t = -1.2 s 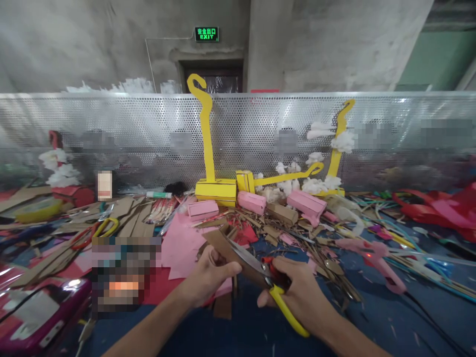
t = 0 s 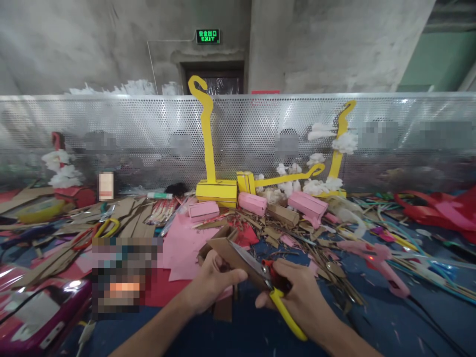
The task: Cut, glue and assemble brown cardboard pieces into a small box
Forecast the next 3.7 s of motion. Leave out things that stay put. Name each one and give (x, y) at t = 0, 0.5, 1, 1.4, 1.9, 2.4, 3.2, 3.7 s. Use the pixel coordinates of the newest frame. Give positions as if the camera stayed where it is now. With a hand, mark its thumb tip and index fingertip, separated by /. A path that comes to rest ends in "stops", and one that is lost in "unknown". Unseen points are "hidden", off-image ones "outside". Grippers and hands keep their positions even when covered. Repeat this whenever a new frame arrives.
scissors with yellow and red handles: (267, 276) (270, 273) (282, 256) (289, 255) (296, 255) (295, 247) (266, 256) (259, 262)
brown cardboard piece: (234, 259) (234, 257) (225, 240) (233, 241) (231, 257) (241, 297) (233, 256) (236, 264)
left hand: (247, 276)/(247, 262) (246, 270)/(248, 258) (226, 236)/(230, 227) (222, 232)/(237, 235) (248, 274)/(254, 290) (243, 253)/(244, 252) (230, 237)/(229, 228) (236, 246)/(232, 233)
right hand: (251, 297)/(282, 294) (253, 287)/(280, 290) (268, 263)/(270, 260) (265, 263)/(271, 265) (266, 269)/(274, 272) (272, 251)/(279, 259) (262, 276)/(267, 264) (259, 282)/(269, 280)

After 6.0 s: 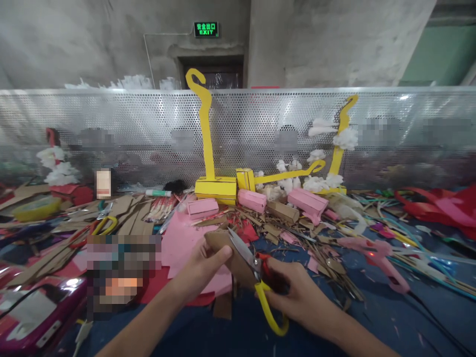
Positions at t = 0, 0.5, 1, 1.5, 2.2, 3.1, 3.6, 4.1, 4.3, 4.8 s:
scissors with yellow and red handles: (257, 269) (267, 259) (256, 270) (256, 266) (266, 259) (260, 268) (260, 266) (259, 268) stops
brown cardboard piece: (234, 259) (233, 254) (229, 255) (228, 253) (228, 250) (226, 250) (226, 251) stops
left hand: (230, 248)/(236, 243) (225, 238)/(231, 227) (225, 239)/(232, 232) (223, 237)/(229, 230) (221, 233)/(230, 225) (220, 233)/(228, 227) (218, 232)/(227, 227) (227, 242)/(233, 238) (226, 240)/(232, 237) (225, 239)/(231, 235)
right hand: (262, 292)/(272, 292) (262, 280)/(261, 263) (259, 297)/(266, 289) (262, 292)/(269, 291) (262, 284)/(262, 261) (256, 294)/(275, 287) (258, 292)/(269, 280) (256, 297)/(267, 288) (257, 297)/(267, 291) (257, 296)/(267, 295)

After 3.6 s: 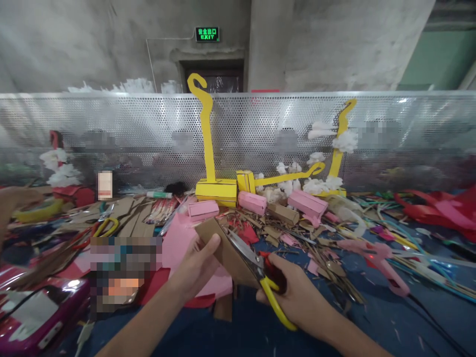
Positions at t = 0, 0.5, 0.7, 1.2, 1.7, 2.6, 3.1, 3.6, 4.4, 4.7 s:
scissors with yellow and red handles: (260, 268) (259, 270) (259, 269) (260, 272) (262, 272) (264, 274) (269, 269) (272, 264) (262, 260) (258, 268)
brown cardboard piece: (227, 253) (229, 257) (230, 257) (230, 255) (230, 256) (238, 265) (240, 264) (227, 248) (210, 226) (204, 223)
left hand: (219, 234)/(228, 229) (227, 244)/(233, 240) (226, 242)/(232, 239) (225, 241)/(231, 237) (226, 239)/(233, 236) (238, 253)/(241, 250) (238, 252)/(241, 248) (221, 231)/(224, 223) (223, 233)/(224, 230) (216, 233)/(220, 229)
right hand: (258, 294)/(268, 282) (256, 300)/(267, 290) (257, 299)/(266, 293) (257, 298)/(267, 297) (254, 294)/(269, 284) (251, 293)/(275, 291) (256, 285)/(276, 287) (257, 279)/(265, 277) (264, 286)/(264, 274) (264, 299)/(270, 294)

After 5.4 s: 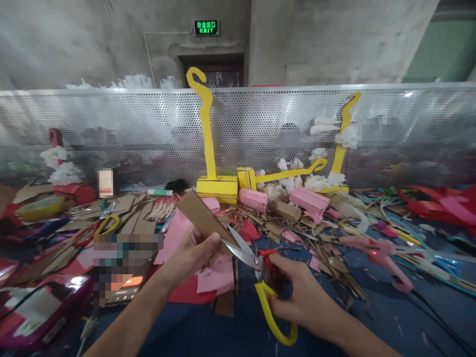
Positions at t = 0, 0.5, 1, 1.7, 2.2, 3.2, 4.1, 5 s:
brown cardboard piece: (207, 221) (207, 222) (208, 221) (206, 224) (208, 226) (213, 231) stops
left hand: (221, 236)/(226, 235) (223, 235)/(229, 229) (221, 234)/(225, 233) (220, 238)/(224, 234) (219, 236)/(222, 235) (223, 243)/(227, 235) stops
right hand: (267, 297)/(273, 290) (264, 292)/(275, 292) (264, 288)/(272, 281) (262, 298)/(275, 296) (264, 286)/(272, 282) (263, 287)/(277, 289) (263, 291)/(269, 288) (266, 291)/(275, 292)

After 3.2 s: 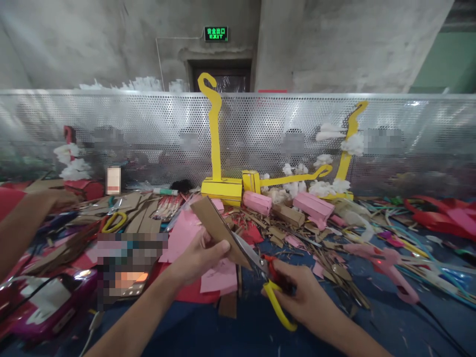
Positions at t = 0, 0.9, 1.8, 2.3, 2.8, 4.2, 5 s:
scissors with yellow and red handles: (264, 270) (263, 271) (264, 271) (267, 264) (264, 271) (274, 263) (266, 276)
right hand: (267, 290)/(281, 292) (267, 294)/(273, 290) (269, 294)/(279, 295) (266, 287)/(273, 279) (261, 301)/(276, 293) (267, 283)/(270, 264) (259, 305)/(278, 294)

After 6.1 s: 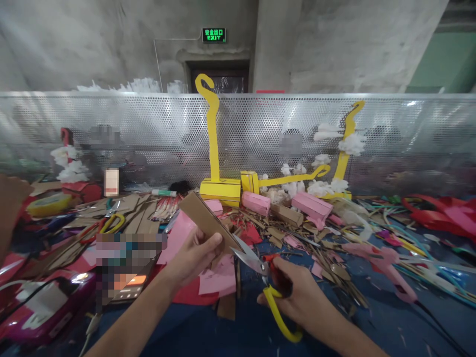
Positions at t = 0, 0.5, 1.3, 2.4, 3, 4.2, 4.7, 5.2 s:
brown cardboard piece: (209, 223) (211, 224) (215, 229) (214, 229) (216, 228) (215, 226) (222, 232) (221, 233)
left hand: (225, 236)/(231, 233) (225, 236)/(230, 233) (228, 243)/(232, 236) (227, 243)/(232, 239) (228, 241)/(233, 233) (225, 239)/(232, 236) (232, 244)/(238, 237) (231, 243)/(239, 233)
right hand: (259, 296)/(278, 285) (257, 289)/(279, 287) (266, 297)/(277, 295) (259, 301)/(272, 292) (260, 294)/(279, 293) (263, 290)/(271, 281) (259, 296)/(281, 289) (261, 284)/(278, 281)

